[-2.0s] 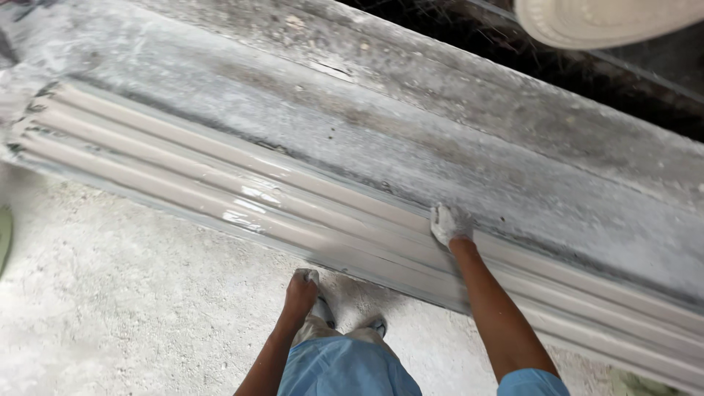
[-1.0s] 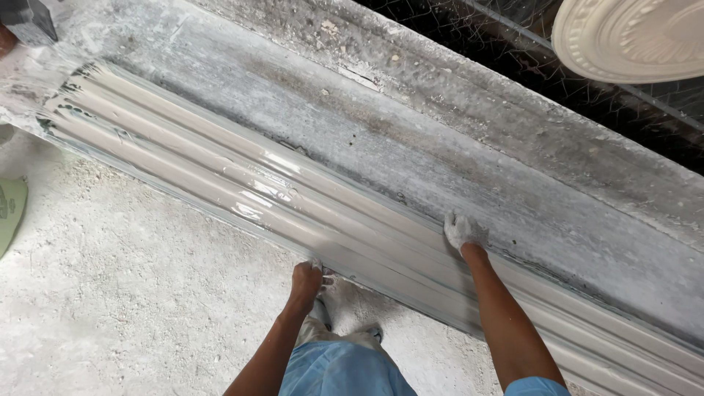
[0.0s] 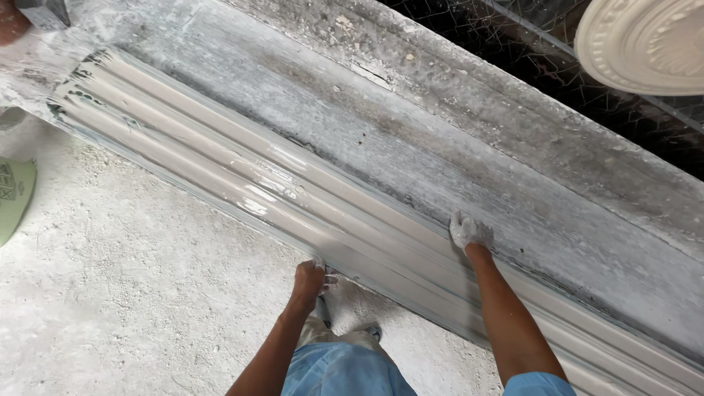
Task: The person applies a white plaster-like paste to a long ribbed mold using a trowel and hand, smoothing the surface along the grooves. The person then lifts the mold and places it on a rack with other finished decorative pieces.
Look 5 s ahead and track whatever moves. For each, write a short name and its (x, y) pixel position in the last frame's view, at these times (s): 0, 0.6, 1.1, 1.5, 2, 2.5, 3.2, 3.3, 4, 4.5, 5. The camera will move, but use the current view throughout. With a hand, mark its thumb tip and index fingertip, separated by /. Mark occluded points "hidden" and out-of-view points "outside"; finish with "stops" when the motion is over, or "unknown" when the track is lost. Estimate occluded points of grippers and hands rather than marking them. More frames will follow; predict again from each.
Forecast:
long ribbed plaster mold: (380, 249) (379, 249) (380, 251) (384, 253) (598, 225) stops
green string loop: hidden hidden hidden hidden hidden hidden hidden hidden outside (637, 75) (453, 193)
left hand: (321, 265)/(329, 267) (320, 261)/(331, 263) (323, 254)/(333, 265) (327, 255)/(336, 265) (358, 244)/(359, 256) (446, 222)/(441, 206) (430, 198)/(427, 185) (429, 197)/(428, 185) (431, 189)/(433, 179) (470, 163)/(473, 147) (432, 189)/(440, 175)
right hand: (452, 209)/(459, 228) (452, 208)/(459, 227) (455, 207)/(459, 220) (450, 209)/(455, 209) (493, 245)/(504, 238) outside outside outside outside (655, 94)/(658, 79) (469, 196)/(470, 193)

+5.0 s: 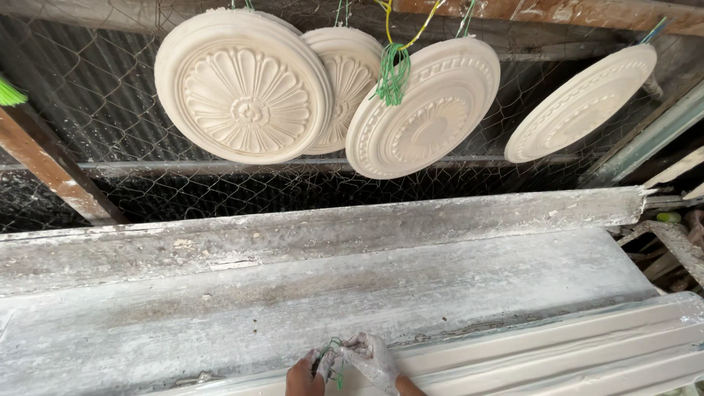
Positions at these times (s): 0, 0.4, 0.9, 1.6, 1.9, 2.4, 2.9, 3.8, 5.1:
green string loop: (333, 358) (319, 367) (328, 381) (327, 388) outside outside outside outside outside
green string loop: hidden hidden hidden (397, 46) (401, 40) (161, 324) outside outside outside
left hand: (317, 366)/(315, 346) (314, 363)/(312, 367) (320, 371)/(316, 375) (322, 385)/(319, 384) outside outside outside outside outside
right hand: (343, 355)/(343, 350) (386, 178)/(388, 190) (393, 106)/(397, 97) (402, 74)/(407, 72) (394, 55)/(399, 55) outside outside outside outside

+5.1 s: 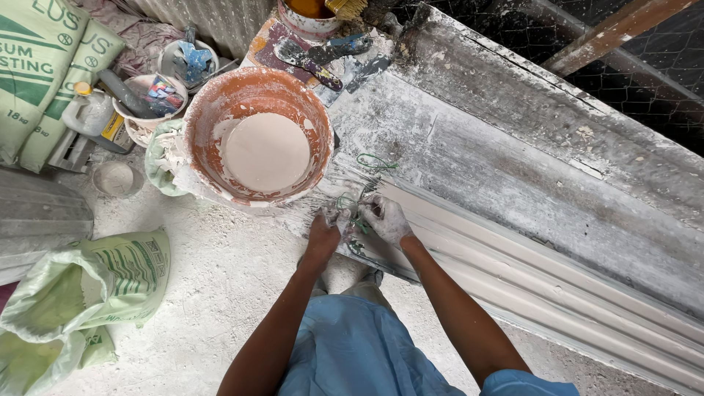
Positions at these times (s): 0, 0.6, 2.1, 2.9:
green string loop: (348, 209) (359, 201) stops
left hand: (344, 220)/(342, 212) (331, 231)/(333, 222) (335, 246)/(328, 235) (333, 237)/(332, 218)
right hand: (362, 210)/(362, 206) (370, 200)/(374, 199) (349, 248)/(347, 219) (379, 236)/(382, 228)

